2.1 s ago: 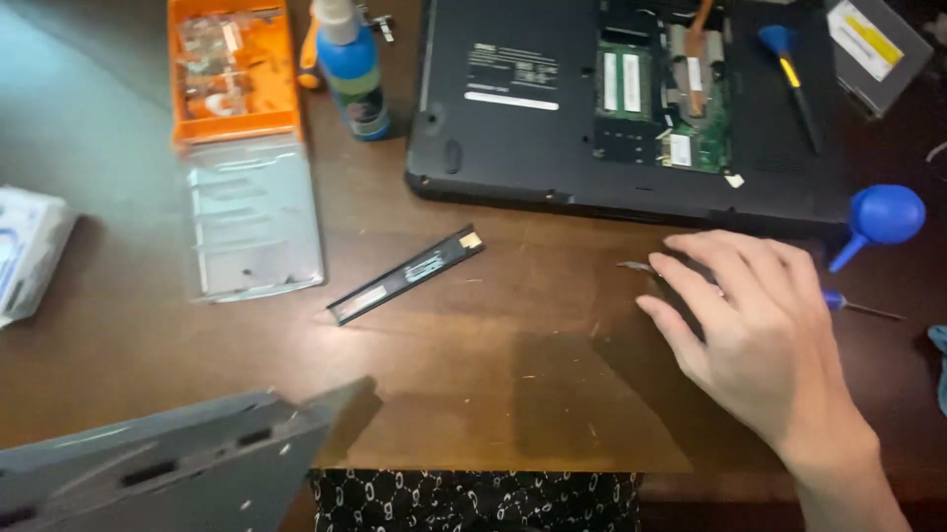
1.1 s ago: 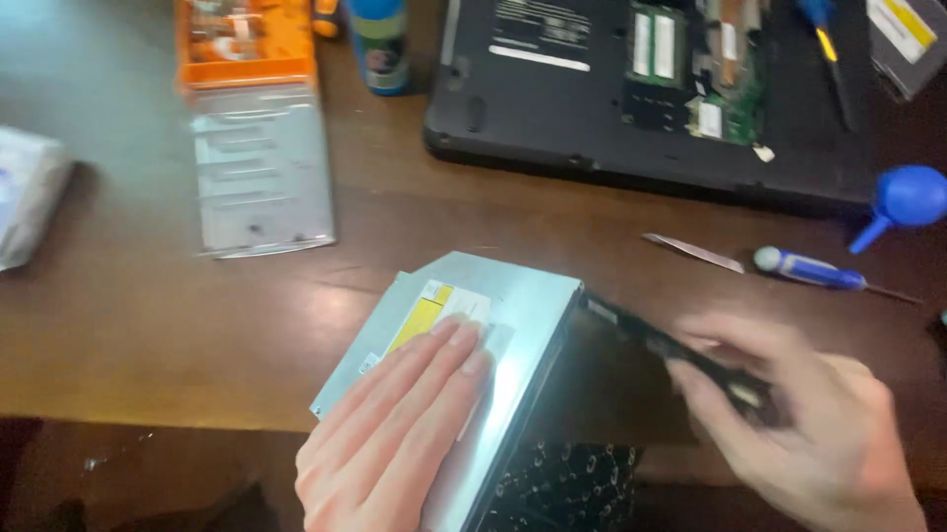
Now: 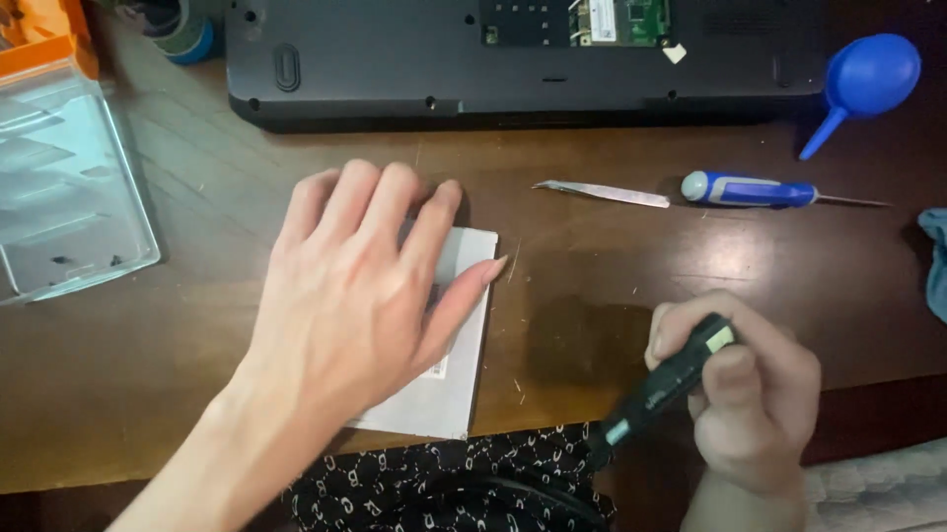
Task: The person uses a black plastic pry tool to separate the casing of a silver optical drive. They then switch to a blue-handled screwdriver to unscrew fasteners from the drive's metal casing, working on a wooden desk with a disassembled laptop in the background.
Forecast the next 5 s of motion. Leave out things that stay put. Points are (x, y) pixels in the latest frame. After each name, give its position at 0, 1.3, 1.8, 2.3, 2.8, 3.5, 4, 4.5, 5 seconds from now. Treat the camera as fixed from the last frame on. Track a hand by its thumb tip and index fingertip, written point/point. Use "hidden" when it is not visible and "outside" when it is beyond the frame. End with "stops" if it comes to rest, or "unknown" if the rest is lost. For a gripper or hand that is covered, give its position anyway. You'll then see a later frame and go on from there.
silver optical drive: (407, 332) (389, 434) (329, 409) (335, 316) (333, 305) (298, 317) (276, 346) (274, 356) (268, 366)
black plastic drive bezel strip: (663, 384) (621, 501) (606, 358) (687, 357) (653, 309) (579, 315) (534, 333) (467, 300) (525, 276)
left hand: (496, 266)/(441, 188) (348, 474)/(373, 484) (220, 464)/(271, 332) (138, 170)/(244, 210) (136, 163)/(238, 195) (61, 155)/(199, 189) (64, 198)/(218, 222) (93, 249)/(231, 226) (73, 232)/(224, 225)
right hand: (735, 358)/(659, 351) (577, 439)/(559, 425) (626, 391)/(525, 306) (695, 385)/(642, 333) (711, 308)/(713, 285) (683, 413)/(613, 447) (485, 377)/(555, 299) (401, 381)/(432, 300) (484, 334)/(461, 264)

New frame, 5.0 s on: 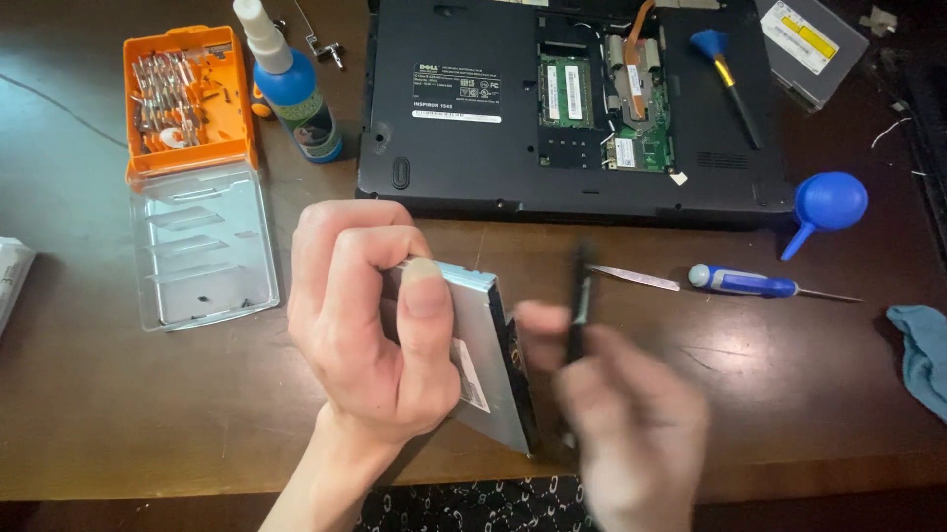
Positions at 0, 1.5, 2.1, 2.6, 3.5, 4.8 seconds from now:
silver optical drive: (465, 359) (495, 291) (477, 319) (457, 356) (497, 335) (517, 313)
black plastic drive bezel strip: (577, 332) (573, 288) (692, 302) (679, 391) (663, 322) (577, 306)
left hand: (416, 275)/(425, 278) (516, 182)/(480, 219) (478, 182)/(462, 241) (424, 194)/(432, 253) (508, 237)/(477, 251) (509, 223)/(483, 242)
right hand: (564, 364)/(536, 318) (578, 286)/(561, 319) (695, 301)/(648, 304) (752, 479)/(619, 372) (662, 366)/(658, 258) (593, 323)/(561, 291)

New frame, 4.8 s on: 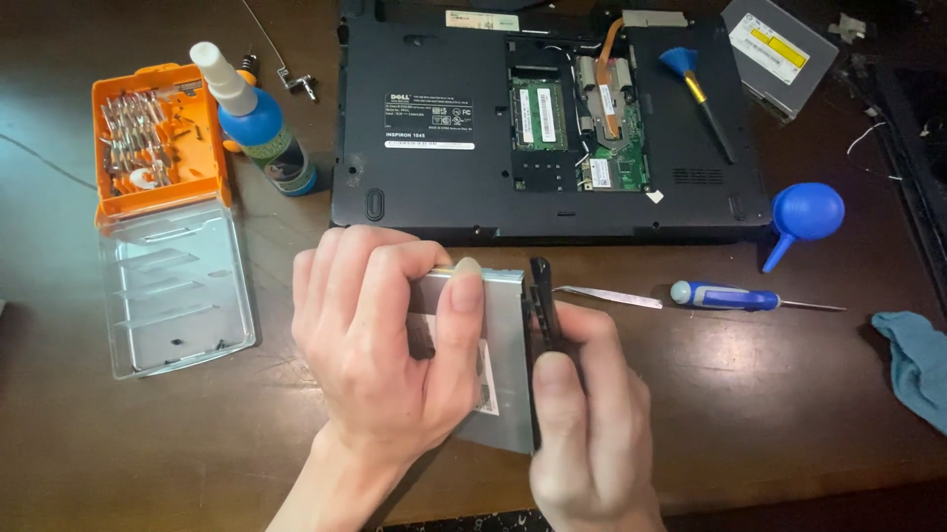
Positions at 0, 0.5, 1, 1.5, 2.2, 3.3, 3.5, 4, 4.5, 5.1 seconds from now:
silver optical drive: (473, 359) (474, 353) (478, 358) (475, 357) (466, 371) (466, 352) (466, 352) (448, 338) (467, 361) (465, 360)
black plastic drive bezel strip: (543, 340) (544, 335) (548, 345) (596, 345) (541, 337) (521, 347) (507, 335) (604, 317) (530, 338) (525, 340)
left hand: (458, 270)/(439, 285) (477, 281)/(451, 281) (487, 285)/(456, 286) (487, 289)/(455, 289) (415, 266)/(419, 295) (418, 263)/(417, 285) (417, 265)/(415, 281) (378, 254)/(396, 282) (423, 277)/(420, 301) (420, 269)/(418, 293)
right hand: (556, 359)/(529, 323) (530, 352)/(511, 326) (548, 343)/(498, 289) (594, 323)/(568, 358) (564, 292)/(527, 389) (537, 270)/(487, 357) (531, 272)/(469, 362) (619, 283)/(567, 361) (563, 314)/(513, 340) (558, 314)/(504, 341)

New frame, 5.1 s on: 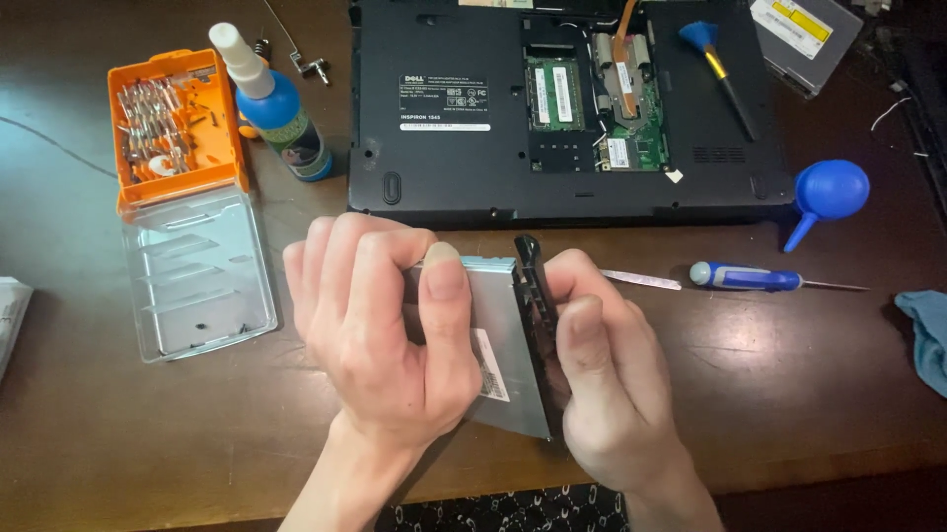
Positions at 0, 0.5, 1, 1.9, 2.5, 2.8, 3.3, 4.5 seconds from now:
silver optical drive: (481, 349) (482, 342) (484, 341) (453, 283) (451, 277) (455, 278) (437, 290) (432, 340)
black plastic drive bezel strip: (540, 328) (538, 326) (550, 328) (514, 265) (505, 259) (514, 261) (502, 275) (472, 321)
left hand: (435, 257)/(432, 283) (445, 251)/(436, 273) (486, 251)/(459, 263) (432, 170)/(423, 220) (416, 169)/(413, 217) (420, 174)/(417, 224) (432, 178)/(416, 216) (403, 157)/(417, 233)
right hand: (575, 302)/(518, 329) (549, 297)/(523, 355) (551, 305)/(502, 328) (506, 188)/(500, 282) (491, 183)/(508, 284) (505, 188)/(518, 290) (495, 191)/(506, 292) (440, 191)/(456, 300)

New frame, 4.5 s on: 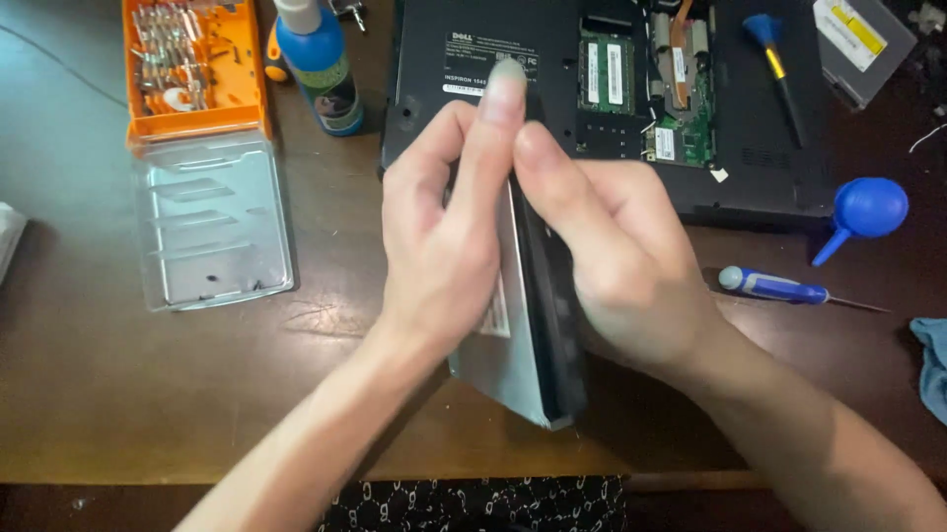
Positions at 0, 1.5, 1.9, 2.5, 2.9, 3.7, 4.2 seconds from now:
silver optical drive: (503, 303) (499, 282) (509, 285) (511, 284) (487, 280) (490, 291) (511, 301)
black plastic drive bezel strip: (545, 288) (557, 274) (568, 278) (575, 269) (545, 259) (545, 269) (569, 283)
left hand: (505, 100)/(494, 188) (557, 414)/(418, 74) (581, 419)/(407, 77) (586, 407)/(570, 181) (574, 400)/(532, 194) (588, 418)/(532, 220) (613, 429)/(554, 237)
right hand: (530, 144)/(525, 264) (550, 153)/(524, 241) (543, 156)/(539, 257) (581, 226)/(534, 188) (543, 266)/(463, 198) (562, 340)/(510, 293) (577, 355)/(544, 319)

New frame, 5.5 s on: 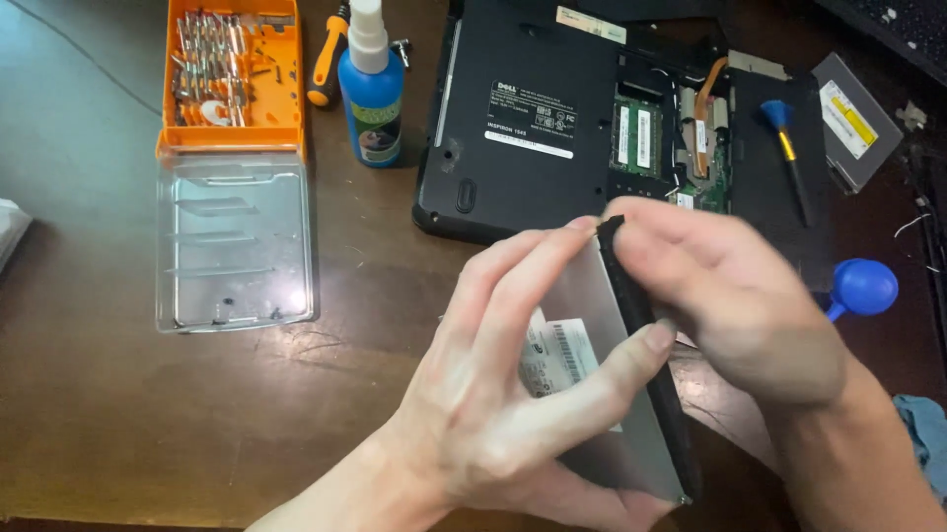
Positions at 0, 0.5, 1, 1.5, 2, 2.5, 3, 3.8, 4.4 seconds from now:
silver optical drive: (592, 362) (572, 369) (575, 367) (575, 371) (572, 360) (567, 362) (565, 355) (517, 343) (503, 425)
black plastic drive bezel strip: (654, 362) (638, 363) (640, 359) (639, 363) (635, 348) (626, 355) (620, 347) (529, 329) (495, 291)
left hand: (682, 506)/(660, 329) (628, 509)/(603, 299) (630, 489)/(564, 264) (621, 497)/(571, 271) (626, 491)/(571, 261) (640, 501)/(597, 286) (646, 505)/(620, 320) (538, 392)/(536, 273) (516, 337)/(519, 307)
right hand: (629, 230)/(593, 281) (613, 241)/(565, 271) (617, 240)/(577, 271) (622, 250)/(558, 240) (622, 237)/(599, 245) (601, 237)/(549, 231) (567, 213)/(592, 260) (581, 185)/(584, 281) (693, 383)/(669, 405)

